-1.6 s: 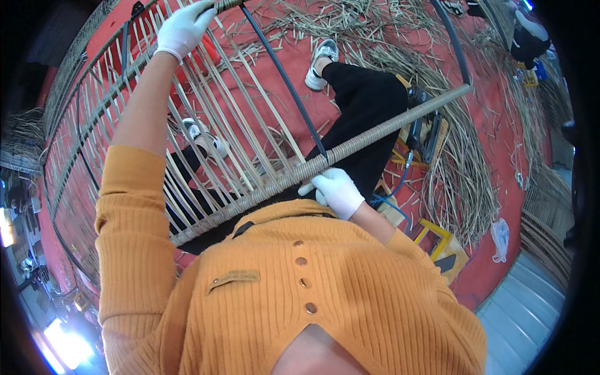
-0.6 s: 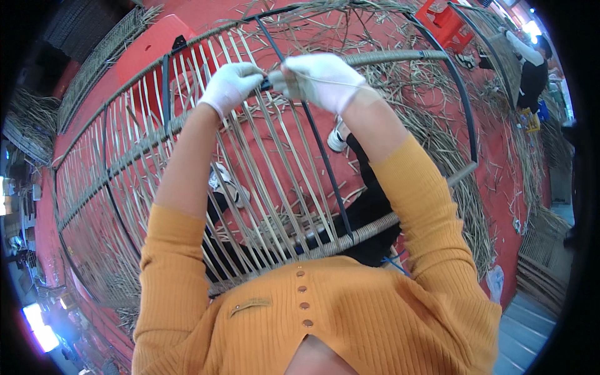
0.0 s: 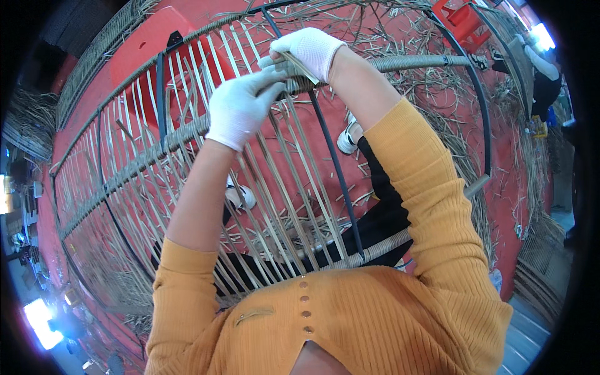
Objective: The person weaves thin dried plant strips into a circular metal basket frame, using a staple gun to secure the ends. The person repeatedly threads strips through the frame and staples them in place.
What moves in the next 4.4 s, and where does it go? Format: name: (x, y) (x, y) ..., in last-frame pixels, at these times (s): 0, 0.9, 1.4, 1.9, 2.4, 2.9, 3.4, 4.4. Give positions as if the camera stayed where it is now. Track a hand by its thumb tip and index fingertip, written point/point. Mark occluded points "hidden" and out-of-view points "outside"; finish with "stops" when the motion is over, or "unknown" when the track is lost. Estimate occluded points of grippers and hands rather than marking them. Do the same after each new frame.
metal frame with woven strips: (258, 150) (270, 134) (262, 149) (267, 148) (256, 151) (260, 150) (268, 144) (240, 132)
black pneumatic staple gun: (441, 202) (441, 202) (443, 188) (490, 220) (313, 53) (310, 48) (486, 235) hidden
thin dried weaving strip: (298, 67) (244, 55) (258, 58) (265, 48) (270, 45) (270, 44) (248, 36) hidden
left hand: (284, 85)/(283, 76) (270, 84)/(261, 93) (264, 71)/(264, 74) (269, 67)/(266, 71) (273, 63)/(271, 66) (272, 64)/(269, 67) (256, 58)/(252, 54) (425, 267)/(429, 255)
right hand: (266, 49)/(265, 59) (397, 108)/(403, 84) (434, 198)/(449, 191) (485, 227)/(484, 217) (335, 76)/(350, 84) (329, 70)/(341, 75) (481, 233)/(482, 232) outside

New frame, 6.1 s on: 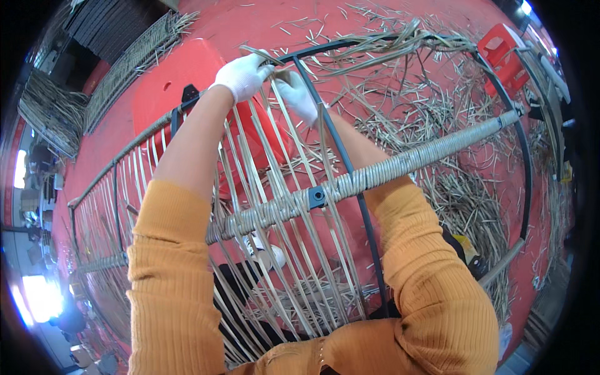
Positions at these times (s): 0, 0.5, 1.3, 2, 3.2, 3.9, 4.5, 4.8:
metal frame with woven strips: (286, 206) (294, 217) (289, 206) (295, 212) (285, 203) (285, 203) (278, 237) (275, 226)
thin dried weaving strip: (264, 56) (276, 54) (267, 54) (284, 58) (293, 48) (342, 252) (356, 282) (359, 290)
left hand: (270, 69)/(265, 65) (278, 50)/(272, 58) (274, 66)/(271, 65) (274, 49)/(265, 51) (261, 44)/(269, 26) (386, 302)/(383, 296) (393, 198)/(393, 180) (318, 157)/(318, 141)
right hand: (277, 81)/(272, 78) (277, 66)/(274, 64) (278, 80)/(279, 67) (276, 70)/(279, 68) (301, 93)/(298, 92) (425, 322)/(418, 319) (375, 334)/(369, 336) (378, 345)/(372, 348)

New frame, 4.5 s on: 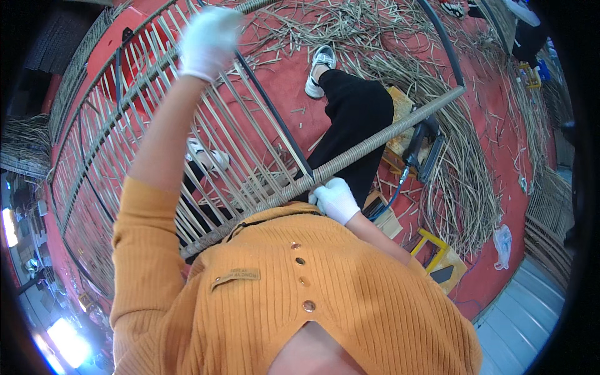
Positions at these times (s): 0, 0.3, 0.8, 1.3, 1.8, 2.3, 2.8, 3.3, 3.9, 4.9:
metal frame with woven strips: (202, 117) (204, 119) (216, 104) (216, 104) (214, 97) (210, 96) (205, 99) (213, 97) stops
black pneumatic staple gun: (423, 145) (423, 145) (423, 145) (423, 145) (423, 145) (423, 145) (424, 137) (424, 128) (340, 4) outside
thin dried weaving strip: (272, 131) (270, 130) (225, 25) (213, 26) (223, 41) (214, 40) (222, 30) hidden hidden hidden
left hand: (244, 22)/(244, 14) (198, 28)/(202, 23) (207, 31)/(207, 29) (207, 30)/(206, 26) (223, 24)/(224, 39) (219, 24)/(220, 38) (218, 27)/(215, 31) (211, 20)/(210, 24) (215, 13)/(215, 17) (215, 13)/(216, 18)
right hand: (316, 192)/(313, 198) (317, 197)/(314, 205) (207, 3)/(208, 9) (201, 8)/(199, 14) (226, 44)/(234, 37) (227, 47)/(231, 41) outside (413, 135)/(430, 134) (355, 25)/(347, 21) (314, 6)/(323, 11)

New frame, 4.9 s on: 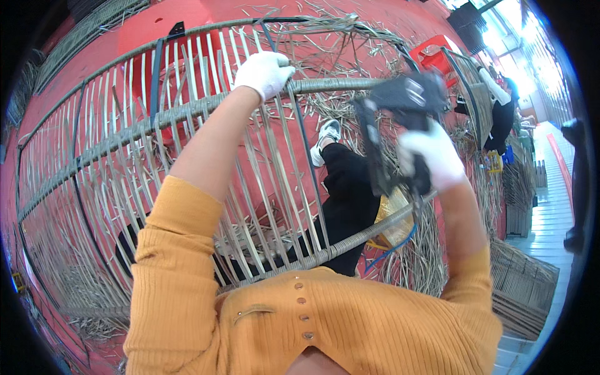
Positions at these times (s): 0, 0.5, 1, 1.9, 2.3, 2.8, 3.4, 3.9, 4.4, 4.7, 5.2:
metal frame with woven strips: (258, 150) (257, 149) (267, 138) (233, 143) (234, 145) (232, 144) (236, 137) (237, 136) (235, 132) (232, 142) (231, 140)
black pneumatic staple gun: (401, 127) (425, 227) (401, 209) stops
thin dried weaving strip: hidden hidden hidden (260, 29) (270, 46) (260, 28) (252, 112) (269, 42) (257, 45) (263, 28) (266, 24)
left hand: (292, 69)/(285, 71) (276, 63)/(270, 45) (269, 80)/(251, 91) (263, 25)/(256, 34) (260, 27)/(257, 26) (263, 23)/(262, 26) (260, 27)/(258, 27) (259, 28)/(255, 30) (257, 29)/(263, 25) (265, 23)/(258, 28) (259, 3)/(257, 8)
right hand: (403, 135)/(405, 140) (411, 240)/(422, 230) (423, 197)/(424, 200) (269, 80)/(270, 64) (264, 51)/(260, 49) (274, 34)/(269, 30) (287, 213)/(285, 214) (266, 41)/(263, 41) (264, 47)/(259, 44) (272, 33)/(271, 30) (262, 48)/(261, 52)

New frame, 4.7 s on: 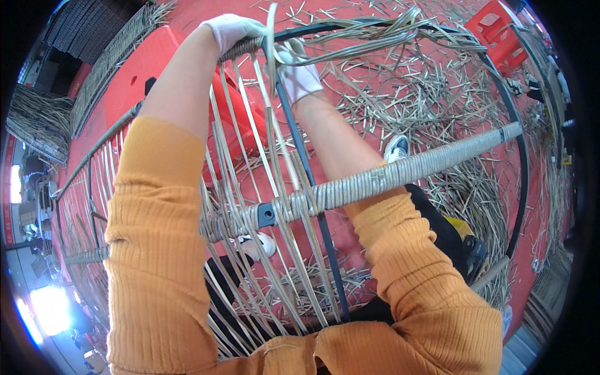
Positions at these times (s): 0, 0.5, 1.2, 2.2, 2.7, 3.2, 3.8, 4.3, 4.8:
metal frame with woven strips: (262, 216) (262, 212) (262, 212) (266, 226) (278, 217) (282, 215) (267, 210) (284, 216) (295, 216)
black pneumatic staple gun: (474, 255) (474, 255) (474, 255) (474, 255) (474, 255) (474, 255) (474, 255) (469, 236) (486, 333)
thin dried weaving strip: (271, 37) (272, 32) (340, 234) (364, 369) (347, 143) (338, 177) (305, 120) (312, 117) (321, 111)
left hand: (270, 30)/(266, 38) (247, 7)/(250, 13) (353, 304)/(352, 299) (306, 144)/(300, 125) (313, 165)/(298, 153) (336, 155)/(320, 158) (327, 169)/(307, 161) (321, 143)/(311, 138) (328, 138)/(319, 136)
right hand: (287, 42)/(285, 37) (278, 70)/(280, 72) (377, 331)/(376, 314) (365, 355)/(361, 359) (304, 110)/(302, 119) (355, 169)/(349, 166) (505, 208)/(509, 191) (461, 242)/(465, 235) (485, 325)/(484, 325)

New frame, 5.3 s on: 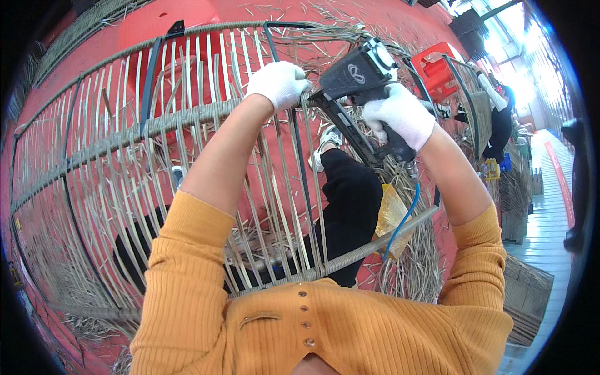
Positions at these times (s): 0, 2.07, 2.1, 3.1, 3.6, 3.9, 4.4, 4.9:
metal frame with woven strips: (262, 155) (231, 146) (231, 145) (221, 145) (228, 128) (226, 139) (233, 147) (218, 144)
black pneumatic staple gun: (361, 94) (403, 215) stops
thin dried weaving strip: hidden hidden hidden hidden (310, 69) (270, 35) (282, 38) (263, 37)
left hand: (308, 84)/(301, 86) (80, 277)/(85, 259) (80, 275)/(86, 257) (87, 286)/(91, 282) (226, 29)/(229, 26) (248, 24)/(248, 25) (261, 24)/(258, 25) (256, 29)/(254, 29)
right hand: (367, 111)/(376, 119) (422, 169)/(420, 174) (420, 169)/(418, 174) (391, 224)/(398, 222) (344, 107)/(340, 97) (266, 38)/(266, 38) (310, 58)/(308, 71) (255, 38)/(251, 42)

